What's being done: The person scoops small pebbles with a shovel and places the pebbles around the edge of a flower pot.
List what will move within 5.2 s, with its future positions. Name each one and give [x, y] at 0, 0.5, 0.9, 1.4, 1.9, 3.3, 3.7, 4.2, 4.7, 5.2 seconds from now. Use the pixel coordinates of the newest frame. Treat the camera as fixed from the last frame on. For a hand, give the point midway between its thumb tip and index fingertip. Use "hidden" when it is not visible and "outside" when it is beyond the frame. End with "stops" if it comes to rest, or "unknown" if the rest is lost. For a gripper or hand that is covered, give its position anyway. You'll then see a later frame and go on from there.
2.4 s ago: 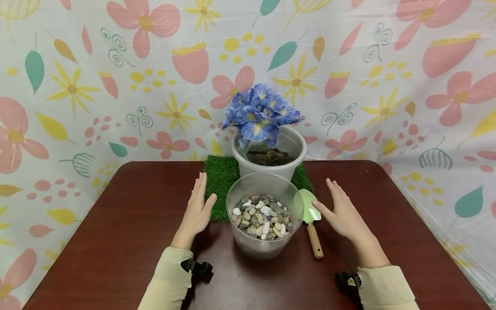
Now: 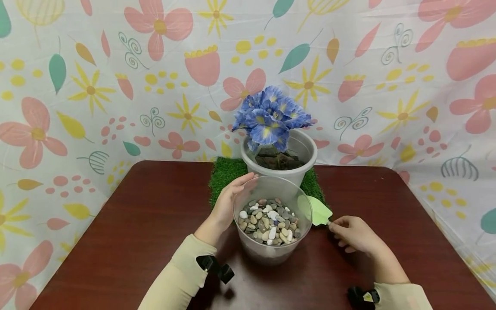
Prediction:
light green garden trowel with wooden handle: [322, 216] [324, 212] [330, 202] [339, 195] [328, 188] [291, 198] [285, 197] [284, 205] [273, 218] [273, 219]
right hand: [338, 227] [340, 221] [351, 212] [364, 207] [357, 203] [319, 204] [314, 205] [312, 213] [301, 219] [304, 219]

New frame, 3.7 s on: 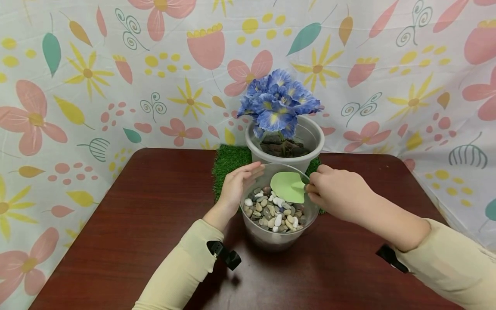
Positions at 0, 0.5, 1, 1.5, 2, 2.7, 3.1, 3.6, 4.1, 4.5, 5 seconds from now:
light green garden trowel with wooden handle: [294, 187] [293, 194] [282, 208] [281, 208] [282, 212] [285, 211] [284, 212] [281, 211] [282, 208] [284, 205] [288, 200]
scoop of small pebbles: hidden hidden hidden hidden hidden [268, 220] [266, 219] [261, 214] [261, 210] [261, 206] [265, 199]
right hand: [323, 195] [321, 203] [310, 209] [313, 208] [308, 211] [312, 212] [313, 212] [310, 212] [310, 211] [312, 208] [320, 204]

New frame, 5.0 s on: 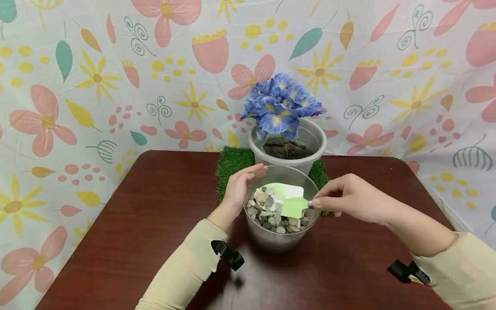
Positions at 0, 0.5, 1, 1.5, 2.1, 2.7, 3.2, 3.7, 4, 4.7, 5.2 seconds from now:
light green garden trowel with wooden handle: [290, 201] [293, 196] [294, 191] [293, 188] [294, 183] [295, 179] [293, 176] [291, 173] [291, 162] [287, 154] [286, 152]
scoop of small pebbles: [267, 200] [270, 194] [272, 188] [273, 183] [275, 178] [277, 172] [276, 169] [274, 165] [274, 154] [275, 148] [276, 151]
right hand: [321, 205] [325, 201] [327, 198] [326, 195] [325, 191] [326, 187] [324, 185] [320, 180] [320, 171] [314, 162] [310, 162]

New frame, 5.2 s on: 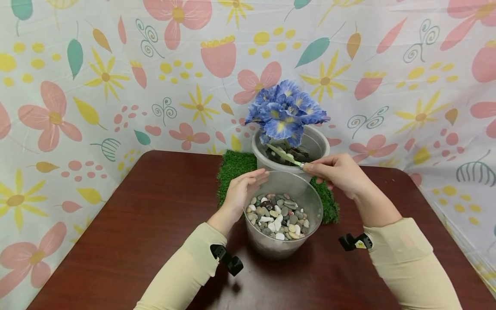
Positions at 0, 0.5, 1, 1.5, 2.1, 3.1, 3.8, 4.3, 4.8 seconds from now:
light green garden trowel with wooden handle: [289, 158] [292, 155] [294, 155] [299, 156] [304, 160] [296, 188] [292, 193] [286, 200] [280, 205]
right hand: [313, 168] [315, 170] [319, 171] [327, 174] [343, 173] [339, 189] [324, 193] [310, 200] [306, 209]

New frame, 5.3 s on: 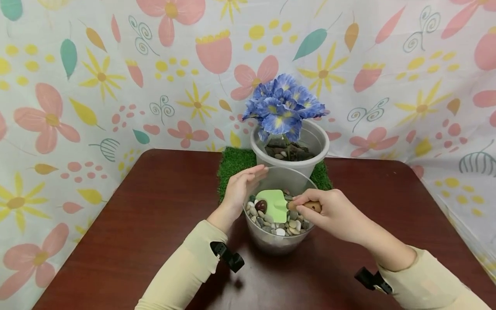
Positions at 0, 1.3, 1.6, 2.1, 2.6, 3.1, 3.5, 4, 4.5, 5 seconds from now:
light green garden trowel with wooden handle: [277, 206] [279, 213] [282, 214] [282, 213] [282, 213] [281, 216] [284, 217] [286, 213] [286, 209] [288, 207]
scoop of small pebbles: hidden [263, 214] [264, 214] [264, 213] [263, 213] [264, 215] [266, 214] [267, 210] [267, 203] [269, 200]
right hand: [303, 208] [300, 216] [303, 215] [305, 213] [305, 212] [303, 215] [311, 215] [316, 214] [319, 211] [322, 210]

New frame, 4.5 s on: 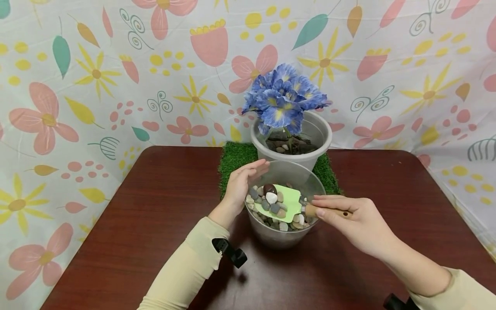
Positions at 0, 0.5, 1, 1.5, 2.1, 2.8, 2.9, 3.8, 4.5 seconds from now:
light green garden trowel with wooden handle: [288, 205] [290, 202] [291, 200] [291, 200] [291, 199] [288, 191] [288, 190] [296, 174] [311, 169]
scoop of small pebbles: [268, 199] [270, 196] [271, 194] [272, 193] [273, 192] [271, 184] [272, 183] [281, 164] [296, 159]
right hand: [322, 206] [325, 205] [327, 206] [329, 206] [329, 204] [323, 195] [323, 193] [333, 179] [348, 177]

